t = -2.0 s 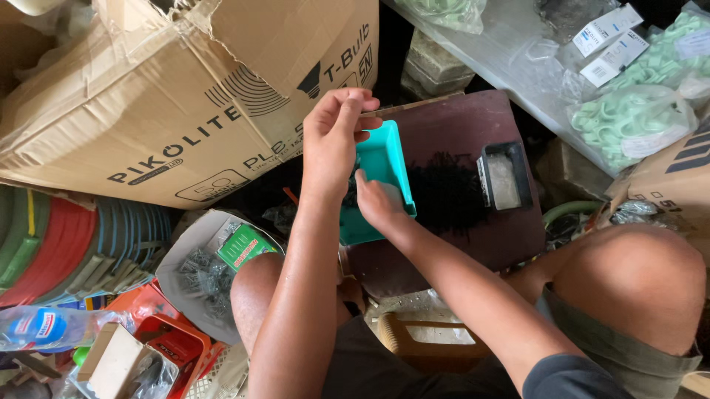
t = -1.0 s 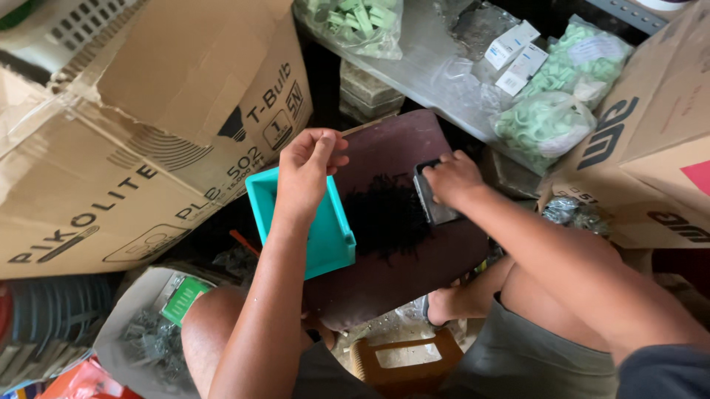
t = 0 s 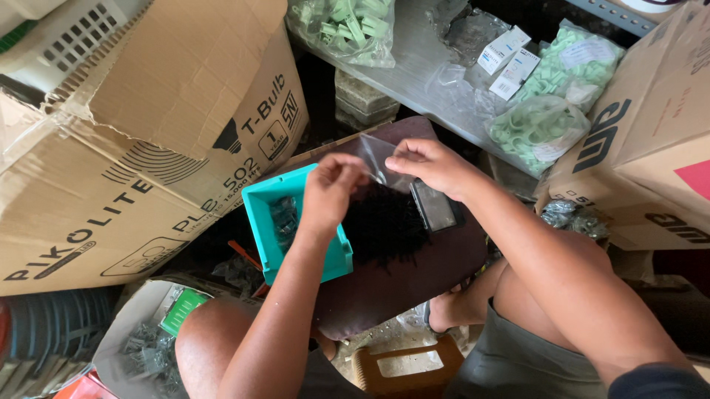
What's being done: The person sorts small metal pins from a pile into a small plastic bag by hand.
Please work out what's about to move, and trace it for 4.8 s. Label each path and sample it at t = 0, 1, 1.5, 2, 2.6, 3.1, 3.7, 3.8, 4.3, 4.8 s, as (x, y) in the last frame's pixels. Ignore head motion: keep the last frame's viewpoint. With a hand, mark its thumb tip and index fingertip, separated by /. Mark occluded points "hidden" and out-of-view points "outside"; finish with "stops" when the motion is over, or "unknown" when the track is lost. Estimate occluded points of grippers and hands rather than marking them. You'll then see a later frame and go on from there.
small clear plastic bag: (380, 161) (344, 170) (341, 173) (340, 174) (342, 179) (353, 184) (360, 193) (361, 193) (360, 196) (352, 193)
small black metal pin: hidden hidden hidden hidden hidden hidden (369, 150) (363, 154) (359, 168) (357, 173)
left hand: (358, 164)/(363, 161) (336, 157)/(342, 156) (335, 160)/(340, 158) (333, 160)/(339, 158) (342, 162)/(343, 166) (349, 169)/(352, 172) (356, 177)/(362, 181) (357, 177)/(363, 181) (361, 179)/(363, 176) (357, 172)/(363, 178)
right hand: (388, 164)/(391, 165) (380, 254)/(382, 254) (375, 269)/(380, 271) (372, 249)/(374, 251) (384, 210)/(381, 201) (374, 146)/(368, 143) (381, 147)/(375, 138) (378, 150)/(375, 144) (364, 160)/(365, 155) (364, 175)/(363, 168)

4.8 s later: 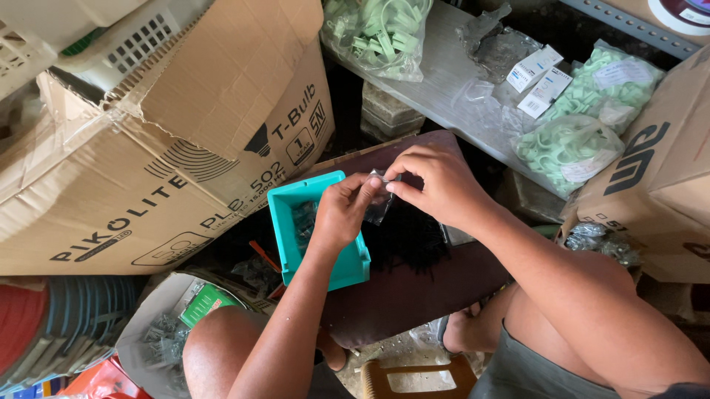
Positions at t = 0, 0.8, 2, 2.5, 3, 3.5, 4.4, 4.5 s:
small clear plastic bag: (377, 197) (373, 173) (364, 166) (364, 167) (362, 165) (362, 165) (372, 176) (370, 176)
small black metal pin: hidden hidden hidden hidden hidden (390, 158) (390, 179) (389, 181)
left hand: (382, 180)/(387, 186) (350, 168)/(363, 160) (328, 164)/(342, 159) (327, 164)/(340, 159) (326, 163)/(339, 158) (326, 164)/(337, 157) (351, 170)/(359, 165) (347, 170)/(355, 165)
right hand: (389, 183)/(388, 176) (396, 173)/(398, 165) (400, 186)/(395, 181) (377, 239)/(383, 220) (397, 229)/(401, 228) (398, 170)/(393, 163) (389, 185)/(380, 170) (383, 192)/(373, 167)

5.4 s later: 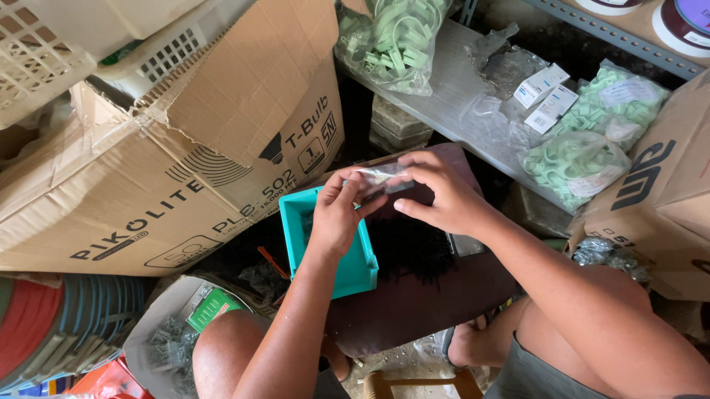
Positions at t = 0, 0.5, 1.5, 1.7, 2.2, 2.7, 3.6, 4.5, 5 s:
small black metal pin: hidden hidden hidden (410, 169) (402, 155) (389, 171) hidden hidden hidden
left hand: (354, 176)/(364, 171) (344, 172)/(355, 168) (343, 172)/(352, 168) (345, 173)/(353, 169) (349, 174)/(358, 170) (351, 175)/(358, 170) (352, 177)/(362, 171) (341, 174)/(353, 170) (339, 173)/(350, 170)
right hand: (396, 207)/(393, 183) (406, 178)/(404, 173) (407, 204)/(408, 206) (415, 179)/(414, 169) (415, 163)/(415, 153) (397, 175)/(390, 166) (394, 201)/(390, 186) (399, 248)/(398, 240) (398, 237)/(400, 235)

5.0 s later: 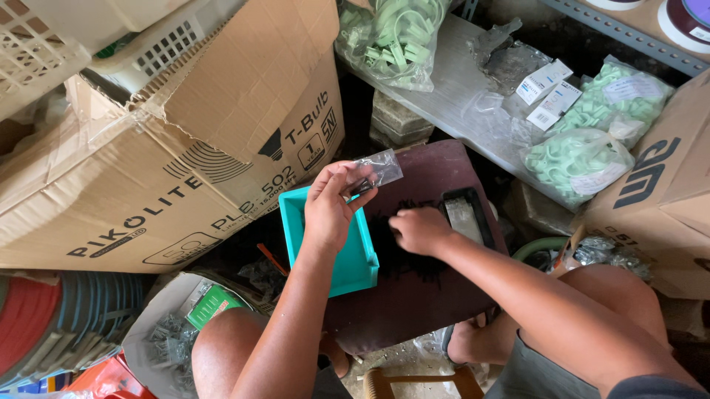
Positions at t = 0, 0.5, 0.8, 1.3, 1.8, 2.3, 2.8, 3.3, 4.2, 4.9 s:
small clear plastic bag: (373, 173) (382, 176) (384, 176) (376, 168) (383, 171) (387, 177) (390, 171) (391, 177) (385, 172) (383, 170)
small black metal pin: hidden hidden hidden (403, 147) (410, 152) (398, 171) hidden hidden hidden hidden
left hand: (341, 170)/(353, 167) (351, 173)/(363, 170) (357, 173)/(367, 169) (341, 168)/(352, 162) (351, 171)/(361, 167) (361, 175)/(369, 169) (365, 175)/(371, 166) (366, 174)/(376, 169) (353, 170)/(364, 163) (352, 168)/(362, 162)
right hand: (399, 235)/(401, 232) (395, 193)/(398, 189) (397, 181)/(391, 174) (412, 140)/(410, 135) (421, 162)/(420, 151) (415, 166)/(406, 164) (417, 173)/(415, 164) (406, 190)/(403, 183) (410, 231)/(411, 230) (404, 211)/(408, 209)

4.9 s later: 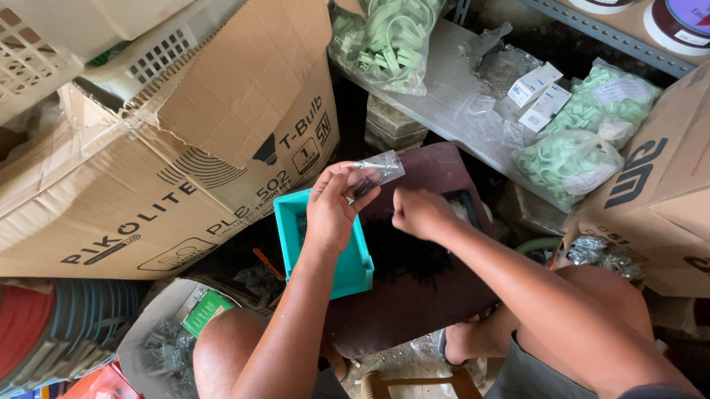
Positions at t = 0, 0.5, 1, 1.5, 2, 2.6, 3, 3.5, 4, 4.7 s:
small black metal pin: hidden (410, 156) (402, 161) (389, 181) hidden hidden hidden hidden hidden hidden
left hand: (345, 171)/(354, 165) (344, 171)/(354, 165) (354, 173)/(364, 168) (361, 177)/(370, 172) (355, 172)/(363, 168) (354, 173)/(364, 170) (341, 169)/(352, 166) stops
right hand: (398, 213)/(402, 212) (421, 161)/(419, 152) (413, 164)/(411, 158) (394, 190)/(383, 176) (407, 185)/(404, 170) (401, 191)/(399, 185) (404, 192)/(402, 186) (400, 249)/(399, 242) (401, 243)/(402, 241) (400, 185)/(402, 181)

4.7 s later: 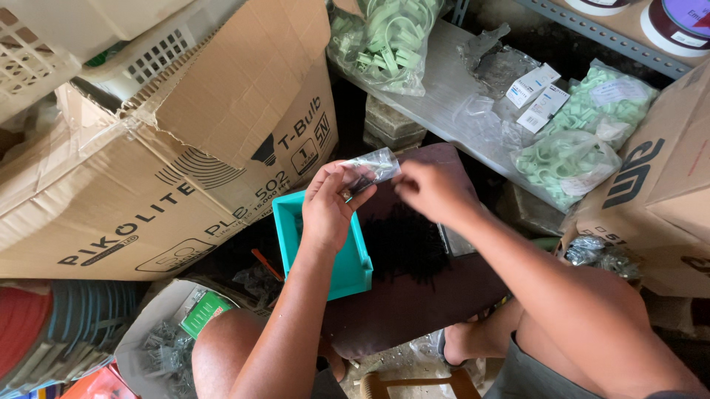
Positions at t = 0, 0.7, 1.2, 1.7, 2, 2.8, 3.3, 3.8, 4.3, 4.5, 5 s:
small black metal pin: (397, 178) (382, 172) hidden hidden hidden hidden hidden hidden hidden hidden hidden
small black metal pin: hidden hidden hidden hidden hidden hidden hidden (401, 224) (407, 181) (414, 163) (419, 153)
left hand: (339, 170)/(349, 165) (354, 176)/(362, 172) (350, 173)/(360, 169) (344, 172)/(355, 169) (335, 170)/(346, 167) (339, 169)/(350, 167) (339, 169)/(349, 166) (338, 169)/(348, 165) (339, 169)/(351, 166) (341, 170)/(353, 165) (348, 171)/(358, 168)
right hand: (399, 186)/(401, 181) (386, 186)/(379, 169) (404, 186)/(399, 172) (400, 189)/(398, 182) (400, 202)/(398, 195) (389, 262)/(390, 258) (387, 257)/(396, 258) (411, 222)/(418, 226) (405, 188)/(404, 179) (415, 174)/(413, 151) (421, 156)/(422, 143)

